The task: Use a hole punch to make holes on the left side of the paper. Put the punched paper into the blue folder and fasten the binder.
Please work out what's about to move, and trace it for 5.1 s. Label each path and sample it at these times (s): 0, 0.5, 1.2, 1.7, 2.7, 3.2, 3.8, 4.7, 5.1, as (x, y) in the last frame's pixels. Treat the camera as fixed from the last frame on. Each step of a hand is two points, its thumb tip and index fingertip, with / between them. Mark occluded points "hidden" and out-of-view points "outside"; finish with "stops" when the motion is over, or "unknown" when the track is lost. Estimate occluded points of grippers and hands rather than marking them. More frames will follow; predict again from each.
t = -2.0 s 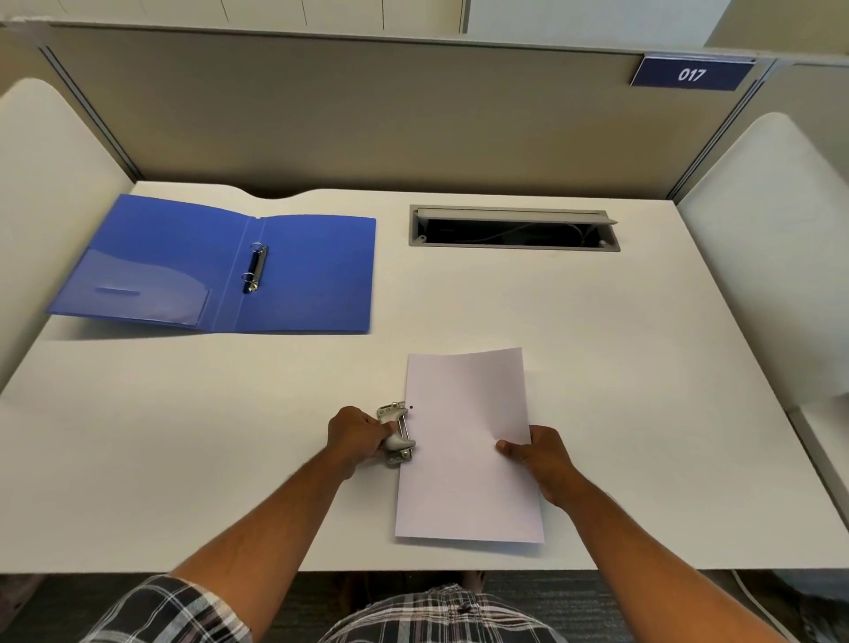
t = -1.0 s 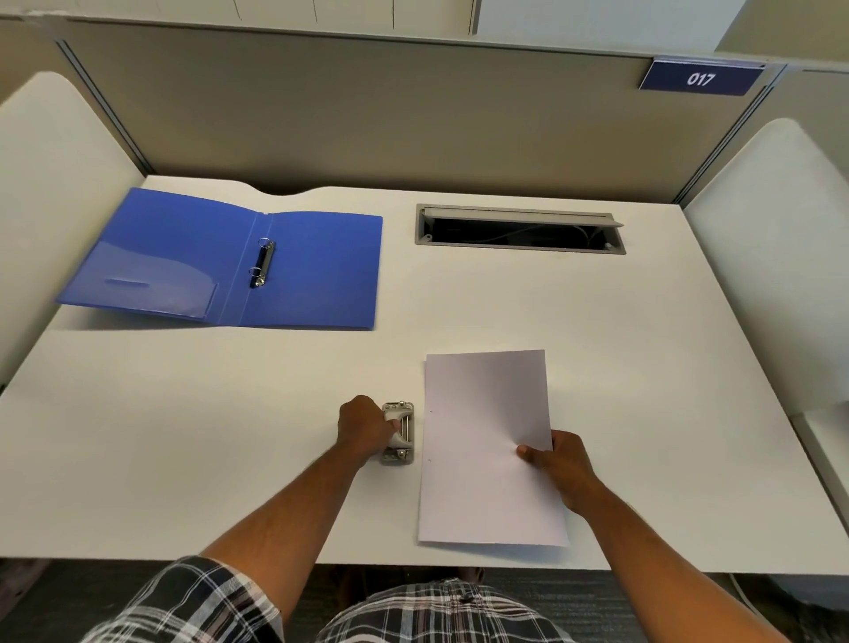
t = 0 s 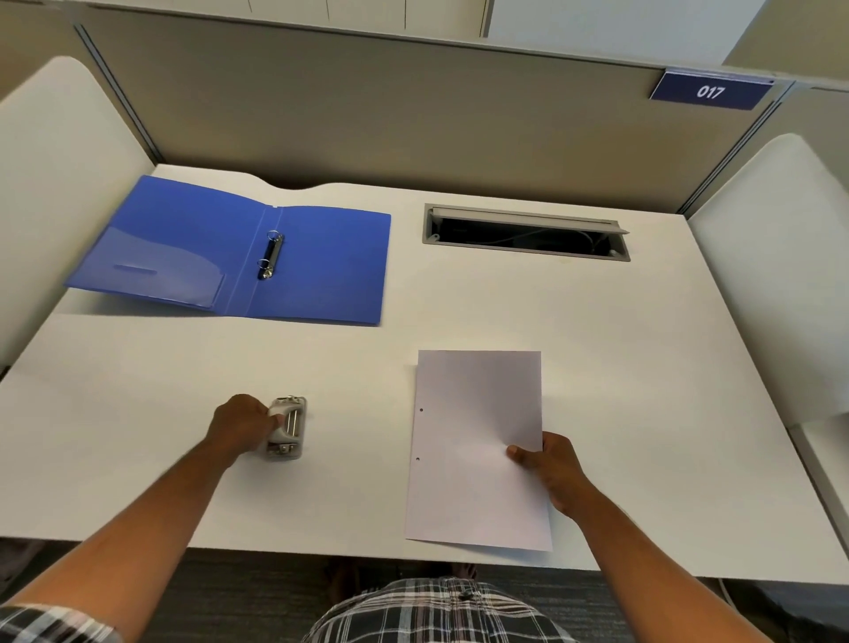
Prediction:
grey metal hole punch: (285, 427) (275, 425) (275, 425) (275, 425) (275, 425) (275, 425) (275, 425) (280, 427) (258, 420)
white punched paper sheets: (479, 447) (466, 425) (469, 363) (468, 358) (546, 337) (552, 338) (558, 341) stops
left hand: (282, 420)/(265, 430) (346, 389)/(332, 366) (412, 360)/(411, 338) (402, 364)/(405, 361) (499, 334)/(502, 331) (500, 328)/(497, 336) (456, 351)/(462, 357) (260, 406)/(258, 417) (241, 401)/(235, 422)
right hand: (505, 450)/(509, 441) (495, 432)/(497, 421) (506, 383)/(513, 377) (509, 386)/(511, 375) (588, 344)/(588, 343) (595, 344)/(593, 344) (568, 354)/(567, 349) (303, 423)/(315, 413) (267, 418)/(271, 406)

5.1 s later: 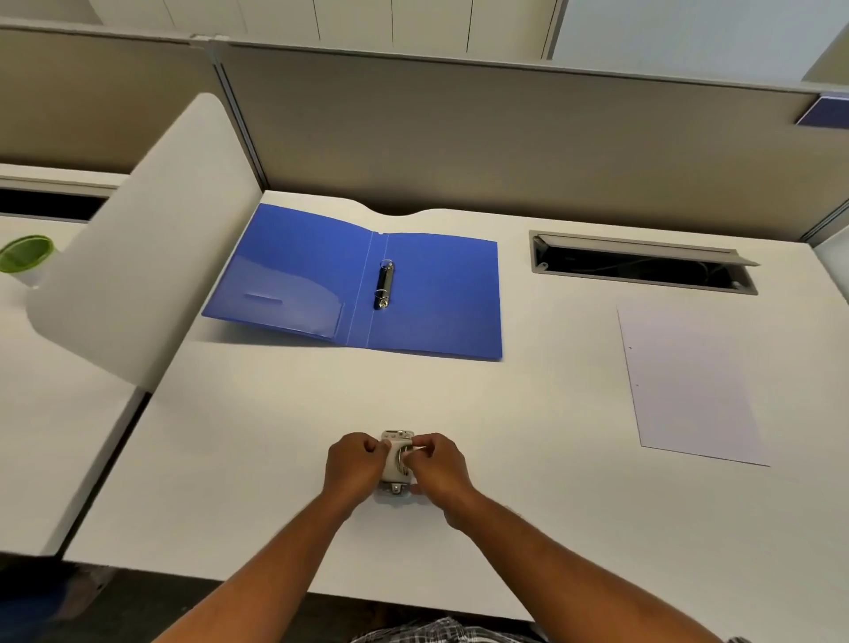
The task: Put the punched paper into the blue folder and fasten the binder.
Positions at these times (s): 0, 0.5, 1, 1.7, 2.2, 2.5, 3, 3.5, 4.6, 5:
grey metal hole punch: (395, 460) (309, 457) (301, 457) stops
blue ring binder folder: (369, 286) (369, 286) (369, 286) (368, 287) (384, 296) (419, 319) (511, 407) (521, 448) stops
left hand: (384, 441)/(378, 464) (293, 437)/(292, 453) (304, 401)/(292, 399) (275, 287)/(267, 298) (303, 295)/(286, 284) (338, 329)/(320, 314) (433, 439)/(409, 420) (433, 497)/(411, 490) (511, 468)/(514, 498) (550, 468)/(552, 468)
right hand: (411, 461)/(409, 447) (320, 458)/(324, 443) (363, 409)/(370, 400) (446, 326)/(454, 338) (467, 337)/(479, 323) (520, 373)/(533, 357) (643, 475)/(650, 455) (660, 539)/(660, 518) (571, 473)/(567, 469) (558, 465)/(554, 472)

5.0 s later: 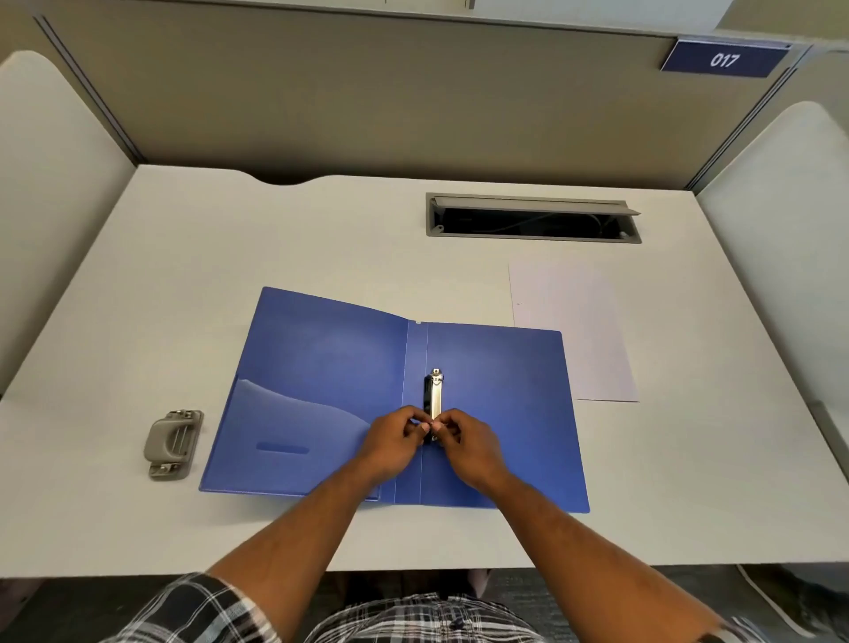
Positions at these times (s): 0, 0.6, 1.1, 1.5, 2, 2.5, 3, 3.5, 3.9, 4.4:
white punched paper sheets: (581, 327) (581, 327) (581, 327) (581, 327) (581, 327) (581, 327) (570, 330) (583, 321) (635, 279) (526, 391)
left hand: (425, 425)/(429, 425) (439, 424)/(432, 435) (427, 425)/(427, 436) (421, 435)/(419, 416) (411, 415)/(410, 403) (519, 386)/(525, 371) (549, 411)/(550, 373) (544, 416)/(549, 374) (545, 367)/(541, 355) (480, 407)/(479, 416)
right hand: (434, 421)/(433, 429) (437, 425)/(435, 437) (445, 429)/(440, 441) (447, 436)/(445, 426) (455, 432)/(451, 422) (582, 379)/(594, 371) (586, 376)/(626, 383) (631, 366)/(644, 361) (670, 354)/(687, 351) (585, 431)/(593, 427)

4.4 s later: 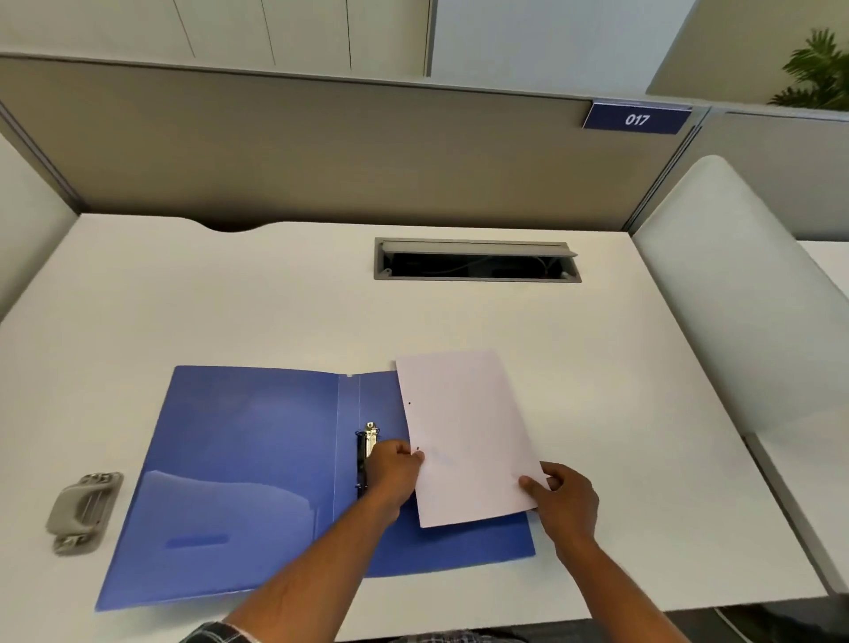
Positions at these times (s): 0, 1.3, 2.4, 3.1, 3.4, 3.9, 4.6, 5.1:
white punched paper sheets: (468, 436) (493, 412) (503, 438) (512, 400) (488, 426) (493, 368) (487, 385) (473, 397)
white punched paper sheets: hidden (428, 431) (479, 404) stops
left hand: (419, 456)/(417, 466) (426, 433)/(409, 447) (413, 483)/(444, 418) (457, 397)/(436, 380) (441, 398)/(432, 373) (438, 379)/(424, 351) (429, 393)/(418, 369) (416, 397)/(410, 384)
right hand: (524, 476)/(533, 471) (551, 472)/(552, 467) (534, 472)/(552, 474) (539, 454)/(548, 427) (535, 407)/(538, 398) (535, 386)/(540, 377) (526, 406)/(541, 385) (517, 410)/(525, 393)

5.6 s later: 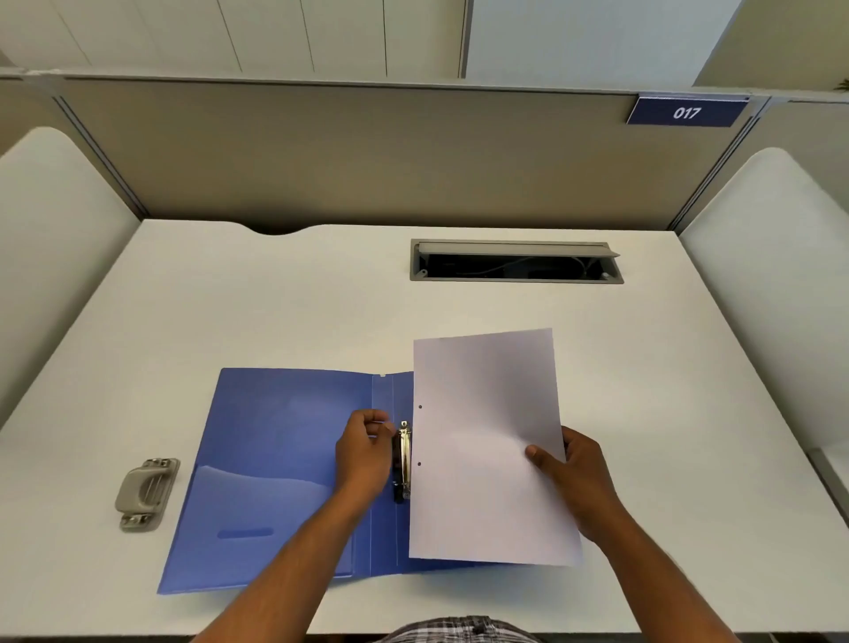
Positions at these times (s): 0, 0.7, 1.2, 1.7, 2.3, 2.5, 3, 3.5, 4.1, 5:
white punched paper sheets: (488, 448) (410, 469) (402, 468) (415, 472) (423, 477) (423, 476) (420, 472) (434, 472) (488, 476) (488, 476)
left hand: (384, 426)/(385, 420) (396, 424)/(399, 425) (399, 428)/(399, 434) (400, 455)/(393, 461) (407, 480)/(397, 491) (413, 488)/(399, 495) (412, 487)/(398, 467) (407, 489)/(404, 469) (436, 469)/(438, 432) (463, 489)/(457, 446)
right hand: (530, 450)/(530, 437) (508, 453)/(509, 441) (507, 451)/(512, 439) (512, 453)/(515, 441) (511, 459)/(517, 447) (512, 461)/(518, 450) (515, 457)/(525, 438) (519, 470)/(534, 450) (546, 454)/(576, 451) (538, 473)/(560, 459)

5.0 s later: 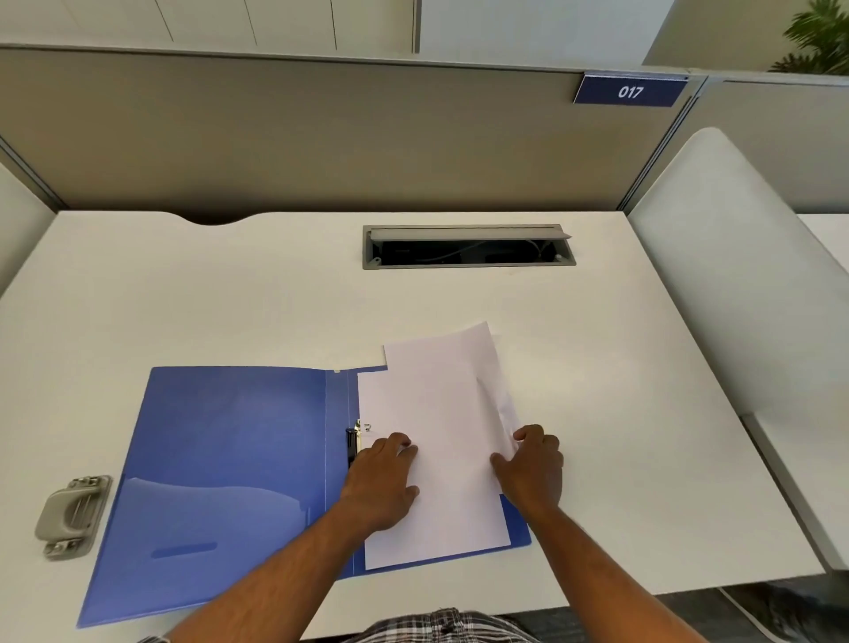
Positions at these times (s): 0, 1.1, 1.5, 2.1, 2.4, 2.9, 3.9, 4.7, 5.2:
white punched paper sheets: (460, 398) (503, 393) (561, 337) (458, 390) (446, 387) (463, 358) (463, 390) (409, 438) (392, 484)
left hand: (421, 482)/(415, 438) (416, 483)/(417, 437) (418, 481)/(418, 438) (400, 394)/(409, 389) (396, 391)/(407, 381) (397, 367)/(401, 341) (397, 385)/(400, 369) (361, 398)/(367, 401) (329, 439)/(339, 441)
right hand: (496, 458)/(517, 443) (553, 436)/(558, 433) (579, 409)/(586, 411) (509, 446)/(513, 437) (500, 421)/(511, 410) (506, 391)/(523, 371) (501, 411)/(518, 394) (474, 424)/(478, 408) (481, 452)/(481, 440)

